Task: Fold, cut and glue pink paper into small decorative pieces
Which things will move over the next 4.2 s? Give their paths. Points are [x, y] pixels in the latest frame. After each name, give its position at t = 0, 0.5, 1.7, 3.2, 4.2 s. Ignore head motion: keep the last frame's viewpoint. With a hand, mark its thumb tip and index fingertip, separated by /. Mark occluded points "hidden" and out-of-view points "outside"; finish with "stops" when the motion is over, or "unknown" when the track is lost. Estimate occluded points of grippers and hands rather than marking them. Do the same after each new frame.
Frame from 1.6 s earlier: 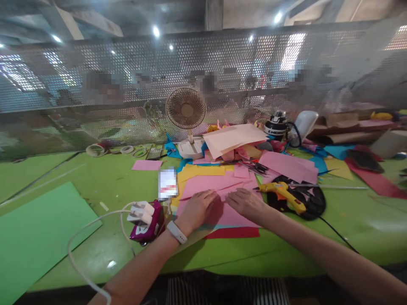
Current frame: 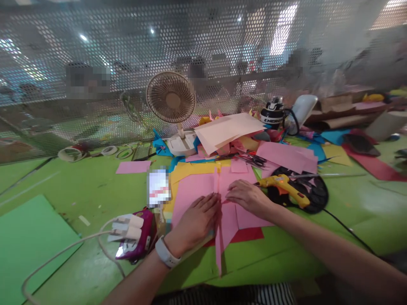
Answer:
yellow hot glue gun: [283, 185] [283, 185] [283, 185] [281, 182] [306, 185]
left hand: [217, 217]/[225, 203] [219, 218]/[225, 198] [231, 232]/[229, 199] [230, 225]/[229, 199] [232, 226]/[230, 199]
right hand: [229, 198]/[226, 199] [227, 192]/[226, 195] [229, 191]/[230, 192] [288, 196]/[292, 188] [254, 214]/[252, 185]

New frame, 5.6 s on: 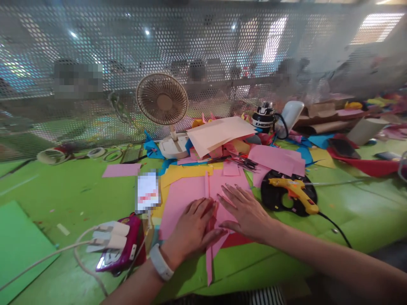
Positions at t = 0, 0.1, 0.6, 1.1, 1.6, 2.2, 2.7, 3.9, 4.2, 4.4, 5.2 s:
left hand: [222, 233]/[218, 204] [222, 233]/[219, 204] [222, 231]/[218, 204] [225, 234]/[219, 206] [224, 235]/[219, 208] [221, 214]/[216, 203] [223, 204]/[213, 207] [215, 210]/[208, 214] [212, 207]/[204, 212] [212, 211]/[206, 212] [214, 230]/[217, 221]
right hand: [223, 226]/[218, 198] [222, 226]/[218, 198] [221, 225]/[218, 199] [226, 196]/[229, 197] [224, 201]/[229, 200] [222, 202]/[230, 202] [224, 201]/[229, 203] [222, 202]/[229, 202] [222, 200]/[228, 201] [224, 212]/[228, 202] [223, 208]/[224, 204]

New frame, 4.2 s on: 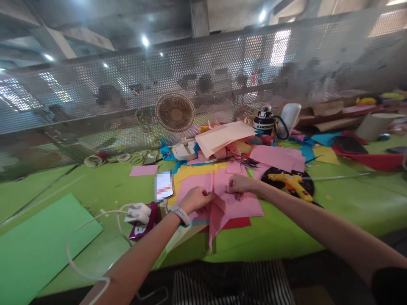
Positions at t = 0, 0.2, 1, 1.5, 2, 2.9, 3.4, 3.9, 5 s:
left hand: [215, 197]/[209, 201] [215, 200]/[210, 201] [216, 214]/[219, 208] [217, 214]/[219, 207] [214, 217]/[218, 209] [225, 219]/[223, 205] [226, 219]/[225, 199] [229, 218]/[225, 201] [231, 221]/[224, 206]
right hand: [225, 192]/[230, 193] [225, 201]/[230, 194] [225, 198]/[226, 196] [227, 200]/[223, 197] [228, 204]/[225, 204] [232, 207]/[226, 204] [234, 208]/[227, 204] [233, 209]/[231, 208] [230, 202]/[238, 203]

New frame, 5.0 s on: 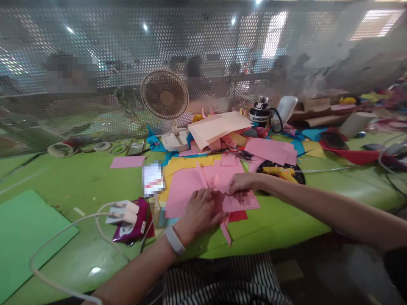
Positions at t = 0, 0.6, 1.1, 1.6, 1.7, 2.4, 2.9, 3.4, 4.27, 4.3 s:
folded pink paper piece: [218, 201] [219, 202] [219, 201] [219, 201] [218, 200] [217, 199] [216, 199] [209, 197] [203, 195] [203, 195]
left hand: [228, 216]/[219, 201] [229, 190]/[217, 200] [225, 193]/[213, 198] [214, 194]/[208, 197] [214, 193]/[208, 197] [212, 186]/[203, 197] [205, 182]/[199, 195] [192, 173]/[197, 183] [203, 185]/[204, 182] [203, 185]/[204, 182]
right hand: [225, 196]/[234, 197] [228, 197]/[233, 196] [227, 197]/[234, 196] [226, 197]/[233, 196] [226, 196]/[233, 196] [229, 189]/[234, 192] [219, 181]/[218, 176] [216, 179]/[218, 179] [213, 184]/[215, 175] [213, 183]/[215, 175]

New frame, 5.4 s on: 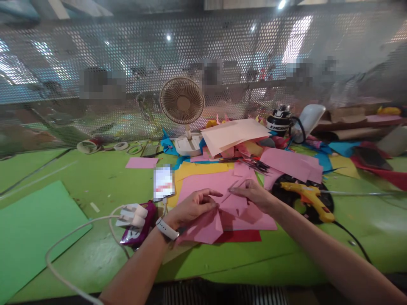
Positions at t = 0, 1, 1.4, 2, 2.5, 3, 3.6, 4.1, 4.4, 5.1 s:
folded pink paper piece: [215, 213] [210, 192] [203, 185] [200, 183] [201, 183] [202, 183] [203, 182] [203, 182] [203, 182] [200, 185]
left hand: [219, 205]/[222, 195] [207, 186]/[213, 186] [211, 188]/[212, 188] [209, 189]/[209, 187] [209, 188]/[213, 188] [211, 189]/[214, 186] [213, 194]/[212, 189] [216, 193]/[215, 188] stops
right hand: [232, 188]/[233, 194] [222, 216]/[210, 211] [218, 213]/[213, 216] [221, 199]/[223, 207] [223, 194]/[226, 204] [224, 194]/[226, 201] [223, 193]/[224, 202] [225, 192]/[227, 201] [225, 193]/[228, 202] [224, 197]/[229, 204]

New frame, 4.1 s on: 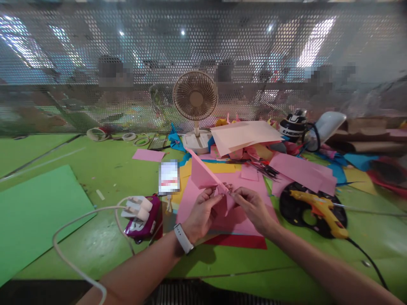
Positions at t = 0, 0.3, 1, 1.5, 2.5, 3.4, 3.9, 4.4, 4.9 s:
folded pink paper piece: [211, 180] [211, 181] [208, 183] [207, 183] [207, 182] [206, 182] [217, 174] stops
left hand: [225, 194]/[224, 188] [225, 194]/[224, 187] [225, 193]/[225, 189] [225, 193]/[225, 189] [221, 190]/[222, 185] [222, 189]/[224, 186] [232, 198]/[225, 199] [231, 197]/[226, 197] [233, 202]/[234, 209]
right hand: [233, 194]/[234, 203] [233, 194]/[235, 204] [232, 199]/[236, 206] [231, 199]/[235, 207] [227, 198]/[229, 208] [226, 200]/[229, 211] [232, 192]/[234, 203] [233, 192]/[238, 203] [234, 195]/[238, 205]

